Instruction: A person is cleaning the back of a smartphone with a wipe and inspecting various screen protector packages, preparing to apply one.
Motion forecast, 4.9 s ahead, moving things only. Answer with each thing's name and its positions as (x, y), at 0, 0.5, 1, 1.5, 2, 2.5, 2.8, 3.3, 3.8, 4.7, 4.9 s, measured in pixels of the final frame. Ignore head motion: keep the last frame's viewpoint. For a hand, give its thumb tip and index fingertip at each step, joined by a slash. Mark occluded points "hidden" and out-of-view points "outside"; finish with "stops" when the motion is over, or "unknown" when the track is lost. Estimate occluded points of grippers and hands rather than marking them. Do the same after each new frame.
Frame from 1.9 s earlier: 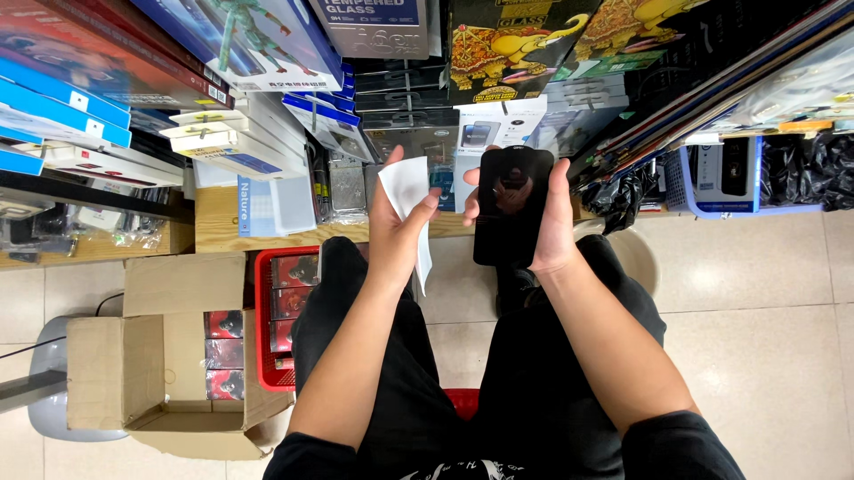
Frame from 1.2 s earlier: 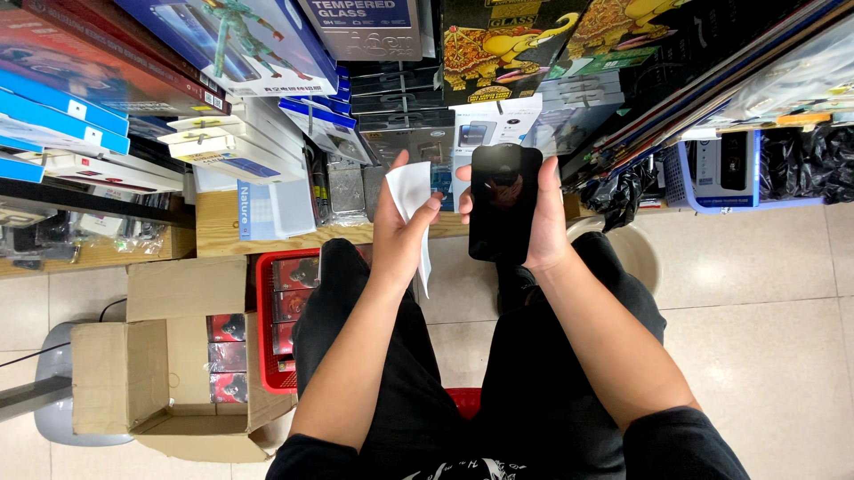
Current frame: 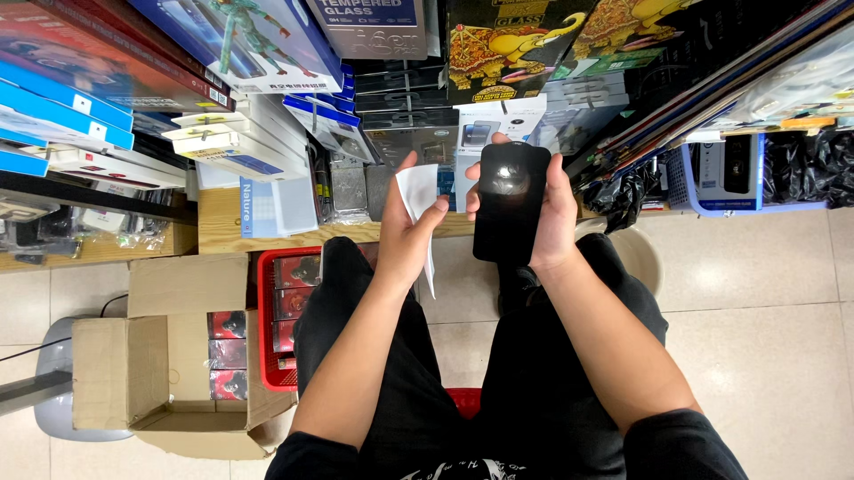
black glass screen protector with eagle logo: (510, 203) (510, 200) (509, 200) (466, 207) (448, 214) (442, 213) (410, 199) (395, 194) (410, 199) (434, 214) (451, 225)
white paper sleeve: (422, 213) (422, 214) (422, 214) (431, 219) (429, 242) (422, 241) (394, 230) (383, 229) (394, 229) (415, 240) (431, 250)
left hand: (442, 200)/(409, 156) (445, 201)/(411, 155) (445, 201)/(412, 155) (465, 213)/(431, 156) (433, 205)/(459, 185) (407, 187)/(455, 178) (371, 167)/(434, 165) (355, 171)/(416, 158) (372, 174)/(434, 166) (395, 182)/(447, 184) (424, 203)/(459, 192)
right hand: (558, 159)/(493, 139) (557, 151)/(493, 131) (558, 152)/(492, 131) (482, 187)/(487, 136) (478, 204)/(486, 139) (446, 251)/(426, 194) (409, 302)/(383, 255) (427, 291)/(404, 239) (416, 320)/(386, 269) (426, 276)/(402, 218) (446, 251)/(428, 187)

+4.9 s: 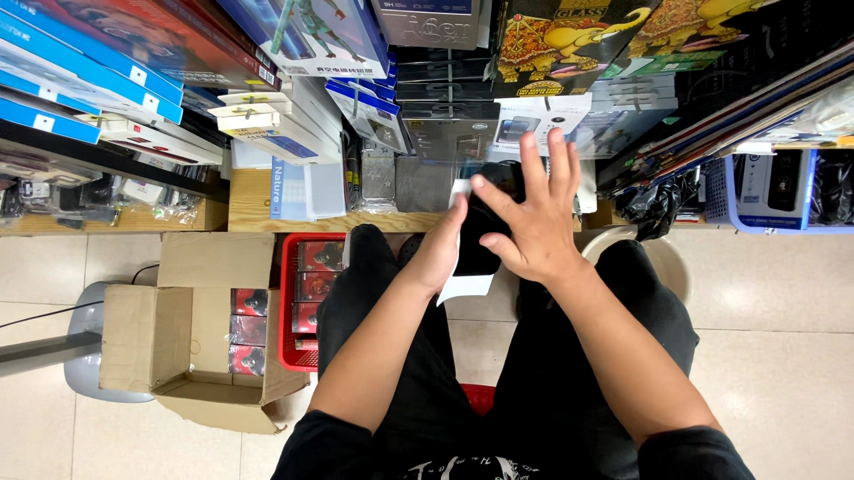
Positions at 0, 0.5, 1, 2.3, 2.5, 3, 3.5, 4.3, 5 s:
black glass screen protector with eagle logo: (486, 220) (482, 218) (475, 212) (432, 182) (447, 188) (465, 198) (443, 210) (461, 218) (461, 202)
white paper sleeve: (463, 244) (457, 239) (456, 236) (429, 215) (429, 216) (441, 209) (431, 230) (443, 234) (454, 230)
left hand: (461, 196)/(496, 188) (455, 187)/(510, 194) (445, 174)/(500, 188) (395, 164)/(436, 141) (423, 173)/(448, 144) (457, 199)/(456, 142) (403, 177)/(471, 174) (418, 193)/(488, 193) (421, 168)/(475, 159)
right hand: (480, 246)/(468, 180) (519, 219)/(522, 144) (520, 228)/(514, 157) (500, 203)/(496, 199) (522, 175)/(522, 192) (515, 175)/(526, 194) (512, 179)/(517, 187) (500, 190)/(506, 195) (498, 194)/(501, 197)

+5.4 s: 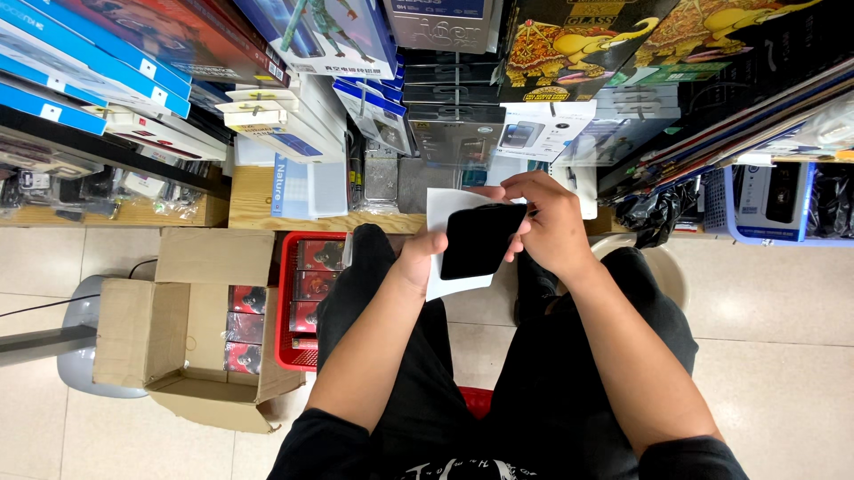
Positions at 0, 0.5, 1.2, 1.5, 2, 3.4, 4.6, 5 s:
black glass screen protector with eagle logo: (480, 240) (472, 226) (477, 219) (472, 210) (480, 189) hidden hidden hidden
white paper sleeve: (455, 241) (456, 236) (455, 234) (450, 218) (465, 209) (507, 196) (467, 215) (461, 206)
left hand: (444, 241)/(503, 191) (454, 187)/(497, 190) (455, 188)/(492, 171) (469, 187)/(465, 161) (492, 209)/(462, 156) (494, 202)/(498, 199) (463, 179)/(460, 180) (448, 170)/(446, 169)
right hand: (499, 197)/(501, 200) (501, 194)/(502, 199) (508, 195)/(508, 200) (504, 195)/(502, 200) (480, 239)/(510, 150) (502, 218)/(565, 145) (506, 212)/(498, 213) (501, 220)/(491, 223)

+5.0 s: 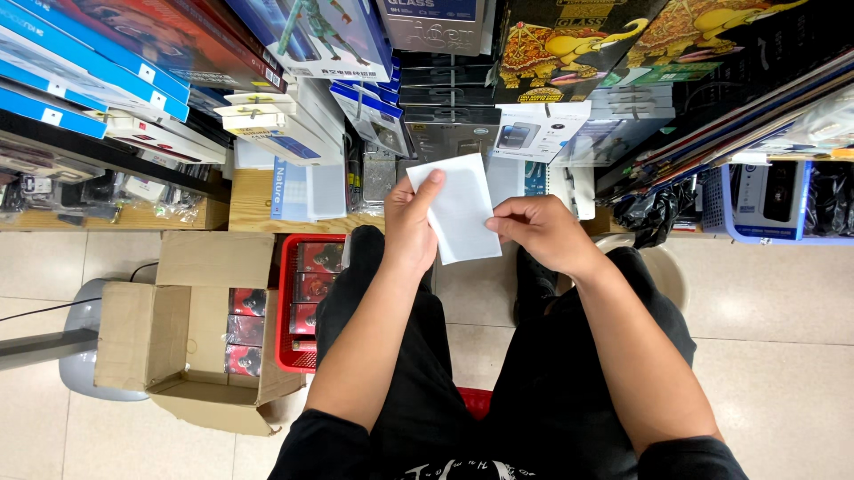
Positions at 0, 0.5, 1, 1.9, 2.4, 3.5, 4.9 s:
white paper sleeve: (456, 208) (450, 214) (471, 175) (324, 177) (327, 177) (326, 190) (326, 190)
white paper sleeve: (506, 183) (506, 183) (506, 183) (506, 183) (506, 182) (458, 244) (441, 221)
left hand: (443, 172)/(441, 171) (440, 175)/(435, 173) (452, 195)/(439, 151) (344, 198)/(322, 180) (343, 194)/(311, 177) (382, 234)/(386, 179) (460, 200)/(460, 212)
right hand: (497, 221)/(487, 224) (490, 232)/(480, 231) (487, 210)/(483, 213) (461, 251)/(458, 234) (482, 216)/(504, 205) (482, 259)/(472, 250) (464, 246)/(460, 250)

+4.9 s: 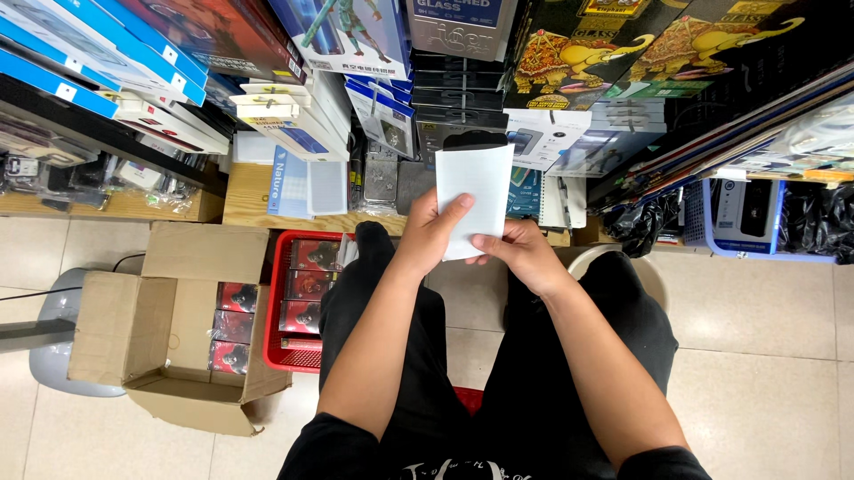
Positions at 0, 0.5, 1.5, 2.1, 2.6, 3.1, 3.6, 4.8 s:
white paper sleeve: (472, 200) (455, 205) (543, 268) (570, 277) (568, 292) (539, 270) (524, 250) (454, 212)
black glass screen protector with eagle logo: (474, 140) (444, 142) (549, 223) (561, 216) (604, 210) (528, 255) (511, 242) (445, 200)
left hand: (475, 192)/(474, 204) (458, 191)/(449, 148) (511, 233)/(559, 250) (539, 268)/(563, 251) (544, 296)/(565, 289) (511, 232)/(558, 245) (491, 208)/(542, 225) (416, 178)/(460, 172)
right hand: (472, 240)/(468, 243) (455, 255)/(464, 233) (549, 210)/(554, 222) (594, 184)/(538, 177) (685, 151)/(638, 150) (565, 184)/(528, 195) (589, 202)/(547, 165) (470, 291)/(448, 264)

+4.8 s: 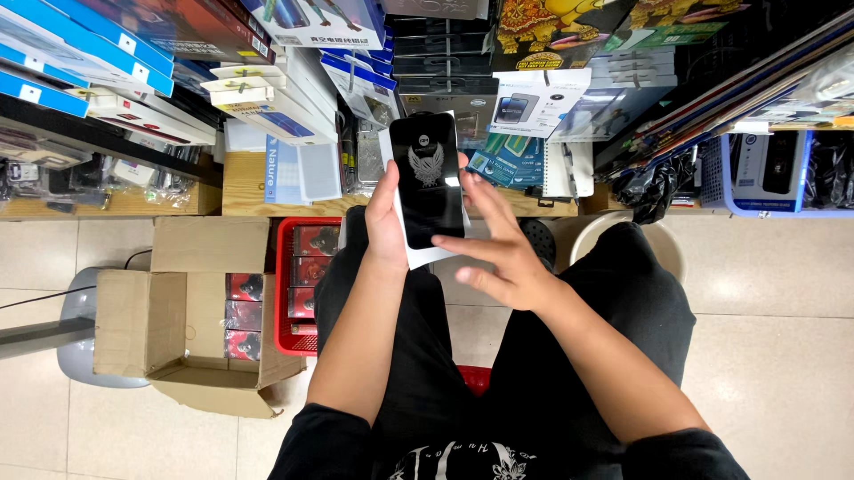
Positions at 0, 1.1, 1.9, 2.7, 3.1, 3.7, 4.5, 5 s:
white paper sleeve: (426, 197) (471, 227) (424, 200) (425, 200) (431, 204) (456, 217) (472, 241) (468, 226)
black glass screen protector with eagle logo: (428, 181) (484, 216) (423, 189) (424, 190) (429, 195) (457, 212) (488, 228) (475, 223)
left hand: (394, 160)/(442, 150) (463, 194)/(503, 185) (383, 168)/(450, 158) (385, 167)/(447, 155) (381, 168)/(454, 155) (419, 168)/(485, 174) (463, 192)/(503, 186) (449, 197)/(499, 187)
right hand: (458, 278)/(434, 249) (491, 237)/(481, 175) (461, 283)/(437, 233) (462, 262)/(451, 208) (442, 298)/(415, 250) (454, 287)/(428, 236) (473, 249)/(465, 183) (504, 224)/(508, 150)

